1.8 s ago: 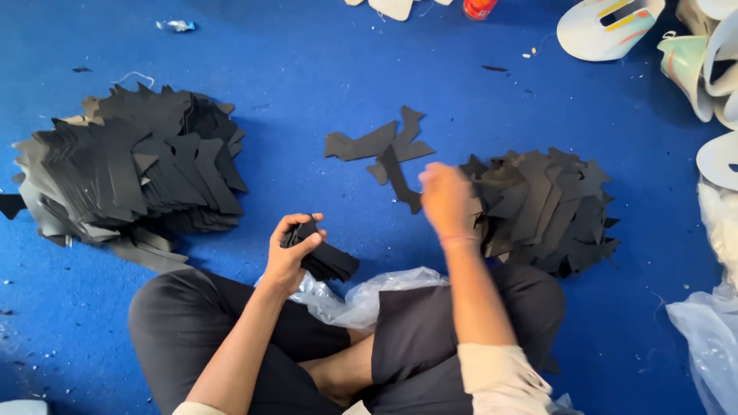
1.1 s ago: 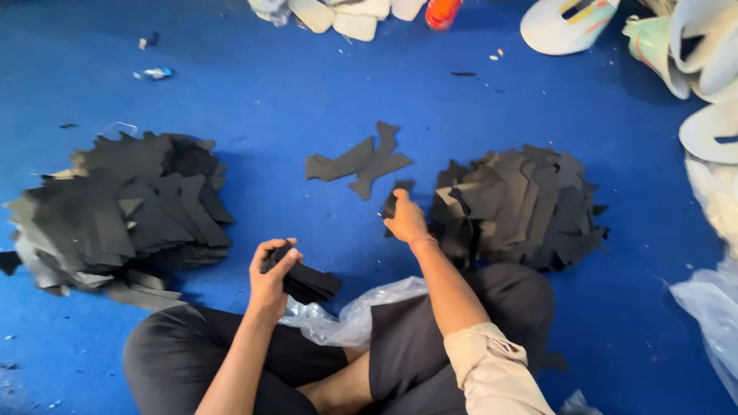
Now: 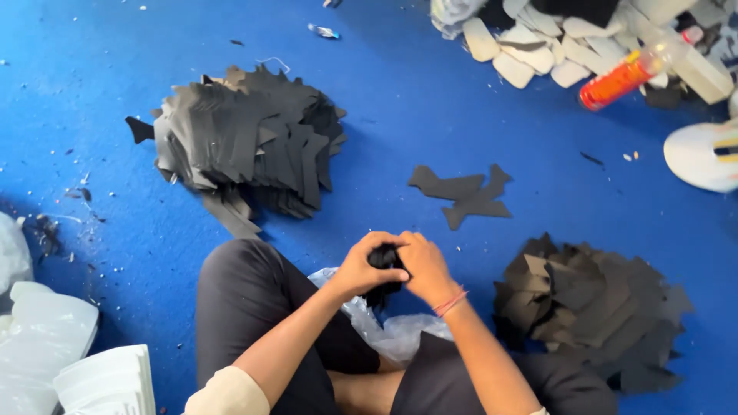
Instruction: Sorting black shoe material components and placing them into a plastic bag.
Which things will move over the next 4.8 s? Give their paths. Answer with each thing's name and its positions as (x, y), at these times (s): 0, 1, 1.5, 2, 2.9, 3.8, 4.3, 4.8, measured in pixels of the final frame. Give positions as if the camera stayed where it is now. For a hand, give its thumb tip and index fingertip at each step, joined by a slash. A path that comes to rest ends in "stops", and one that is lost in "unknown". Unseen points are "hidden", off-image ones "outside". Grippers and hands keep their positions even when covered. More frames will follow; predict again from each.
small stack of black fabric pieces: (382, 271) (379, 276) (381, 267) (378, 267) (392, 280) (407, 276) (401, 282) (400, 276)
black fabric cutout: (446, 186) (448, 191) (402, 247) hidden hidden hidden hidden hidden
left hand: (402, 274)/(399, 242) (387, 247)/(381, 242) (380, 239)/(381, 232) (375, 234)/(374, 233) (400, 271)/(392, 264) (413, 271)/(410, 251) (410, 265)/(409, 247) (401, 241)/(403, 235)
right hand: (402, 265)/(396, 256) (425, 195)/(432, 187) (395, 240)/(399, 237) (389, 245)/(394, 236) (416, 255)/(410, 251) (504, 247)/(504, 248) (504, 228)/(499, 202) (493, 211)/(496, 208)

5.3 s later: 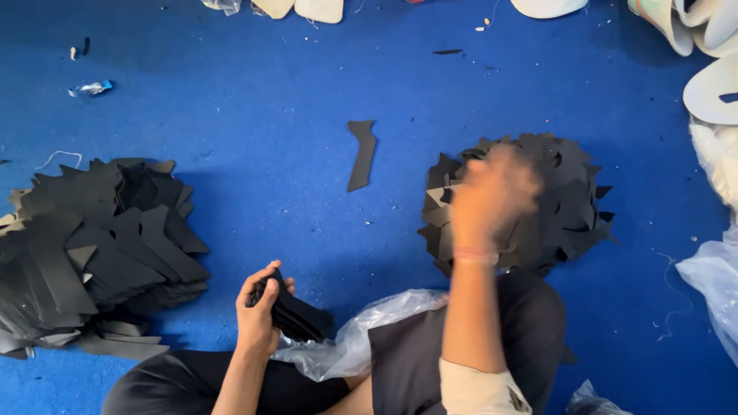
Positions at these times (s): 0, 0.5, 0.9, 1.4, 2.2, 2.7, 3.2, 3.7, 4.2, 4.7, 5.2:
small stack of black fabric pieces: (293, 311) (290, 313) (298, 311) (302, 330) hidden hidden hidden hidden hidden hidden hidden
clear plastic bag: (357, 337) (357, 337) (357, 337) (357, 337) (357, 337) (369, 346) (384, 331) (349, 310) (304, 368) (291, 341) (352, 187)
left hand: (275, 281)/(273, 270) (272, 281)/(272, 269) (282, 284)/(277, 270) (284, 317)/(276, 267) (248, 297)/(236, 279) (354, 310)/(363, 305) (325, 264)/(334, 255) outside (157, 403)/(147, 401) (87, 323)/(64, 309) (215, 210)/(206, 193)
right hand: (475, 172)/(484, 157) (332, 199)/(343, 190) (379, 184)/(377, 169) (537, 247)/(543, 240) (512, 302)/(525, 299) (517, 355)/(528, 346) (538, 394)/(546, 387) (627, 397)/(624, 385) outside/(366, 391) (454, 299)/(456, 249) (588, 251)/(571, 249)

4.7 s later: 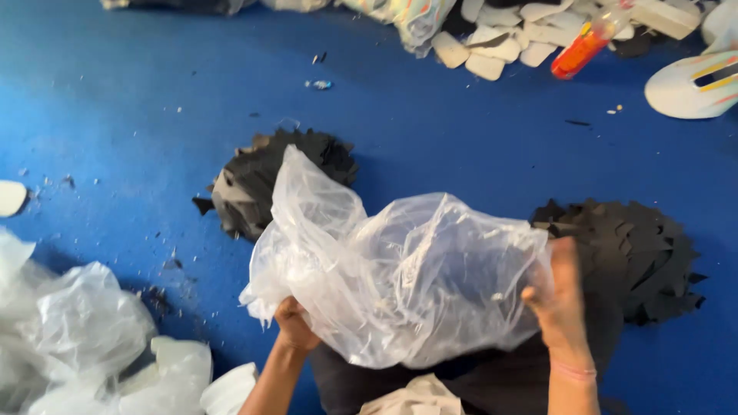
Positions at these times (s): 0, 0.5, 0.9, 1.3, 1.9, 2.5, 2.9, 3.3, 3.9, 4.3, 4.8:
loose heap of black fabric cutouts: (623, 259) (623, 259) (623, 259) (623, 259) (623, 259) (623, 259) (623, 259) (623, 259) (591, 297) (606, 293) (605, 306)
clear plastic bag: (392, 277) (465, 187) (421, 203) (416, 214) (458, 159) (446, 204) (426, 203) (434, 208) (461, 192) (469, 174) (447, 176)
left hand: (265, 230)/(258, 217) (356, 190)/(352, 180) (403, 287)/(382, 259) (430, 257)/(430, 250) (396, 233)/(393, 223) (464, 293)/(471, 249) (432, 272)/(434, 261) (470, 255)/(455, 252) (473, 200)/(477, 184) (551, 209)/(556, 193) (503, 291)/(512, 277)
right hand: (520, 289)/(530, 259) (641, 271)/(628, 271) (413, 330)/(412, 316) (494, 309)/(522, 289) (562, 276)/(631, 263) (535, 269)/(594, 247) (522, 281)/(585, 250) (523, 284)/(568, 255) (577, 309)/(639, 310) (545, 282)/(599, 268) (477, 259)/(496, 238)

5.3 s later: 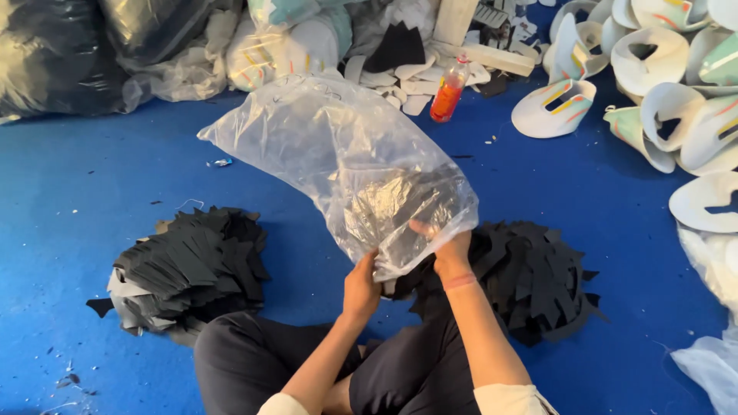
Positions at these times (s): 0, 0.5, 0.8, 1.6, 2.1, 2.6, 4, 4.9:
loose heap of black fabric cutouts: (521, 280) (521, 280) (514, 272) (488, 268) (487, 271) (489, 272) (486, 278) (470, 278)
clear plastic bag: (357, 167) (371, 185) (379, 182) (366, 185) (354, 183) (359, 188) (374, 189) (369, 193)
left hand: (375, 283)/(377, 251) (378, 240)/(371, 225) (402, 247)/(387, 223) (433, 240)/(427, 236) (422, 266)/(420, 262) (441, 292)/(438, 282) stops
right hand: (411, 224)/(437, 194) (428, 205)/(438, 193) (548, 255)/(569, 248) (493, 276)/(524, 267) (483, 286)/(536, 265) (498, 279)/(533, 268) (488, 254)/(500, 259) (468, 287)/(473, 271)

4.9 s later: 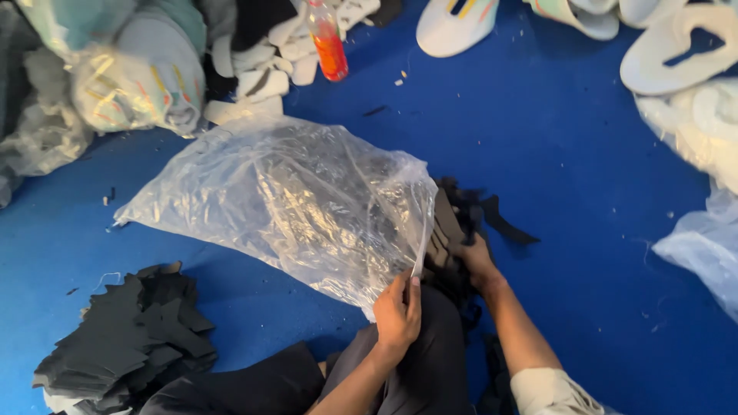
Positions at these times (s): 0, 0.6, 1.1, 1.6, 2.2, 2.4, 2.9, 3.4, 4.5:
loose heap of black fabric cutouts: (450, 236) (331, 226) (315, 223) (347, 251) (294, 196) (300, 197) (307, 208) (300, 200) (293, 180)
clear plastic bag: (294, 207) (265, 216) (266, 213) (316, 238) (288, 185) (289, 190) (285, 197) (290, 194) (276, 190)
black fabric cutout: hidden hidden hidden hidden (337, 289) (337, 289) (337, 289) (337, 289) (377, 282)
small bunch of black fabric cutouts: hidden hidden hidden hidden hidden (356, 281) (356, 281) (356, 281) (443, 265)
left hand: (414, 278)/(412, 271) (398, 270)/(394, 258) (352, 275)/(352, 266) (441, 330)/(437, 308) (406, 275)/(409, 258) (364, 256)/(364, 236) (303, 208)/(294, 188) (323, 275)/(320, 260) (260, 275)/(255, 271)
right hand: (451, 246)/(451, 226) (356, 218)/(343, 211) (409, 232)/(423, 228) (403, 249)/(390, 256) (304, 184)/(297, 160) (349, 193)/(345, 179) (340, 265)/(349, 218) (327, 210)/(327, 174) (402, 268)/(409, 263)

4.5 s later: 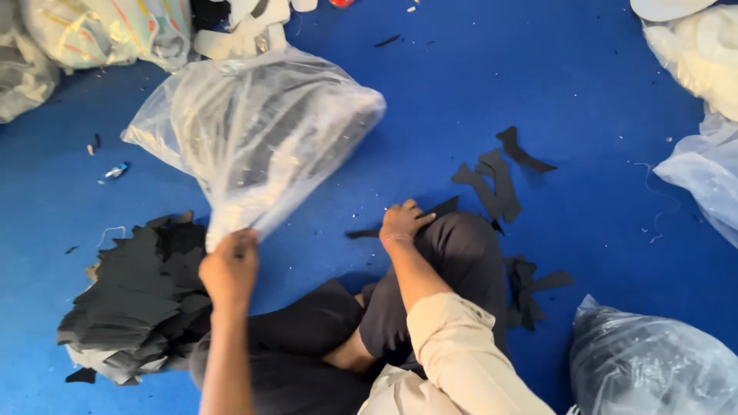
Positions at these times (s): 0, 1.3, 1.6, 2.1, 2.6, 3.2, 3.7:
loose heap of black fabric cutouts: (277, 127) (284, 142) stops
clear plastic bag: (259, 138) (285, 145) (298, 140) (300, 142) (323, 127) stops
few overlapping black fabric cutouts: (491, 184) (491, 184) (491, 184) (491, 184) (456, 154) (415, 213) (440, 192)
small bunch of black fabric cutouts: (438, 211) hidden (429, 229) (414, 219) (451, 172) hidden hidden
left hand: (251, 232)/(245, 228) (303, 244)/(295, 240) (315, 248)/(306, 244) (318, 253)/(312, 247) (361, 275)/(340, 245) (414, 306)/(413, 277) (426, 301)/(426, 272)
right hand: (395, 217)/(402, 211) (419, 195)/(422, 178) (426, 253)/(461, 208) (422, 244)/(420, 224) (431, 192)/(444, 168) (403, 250)/(396, 235) (430, 218)/(427, 198)

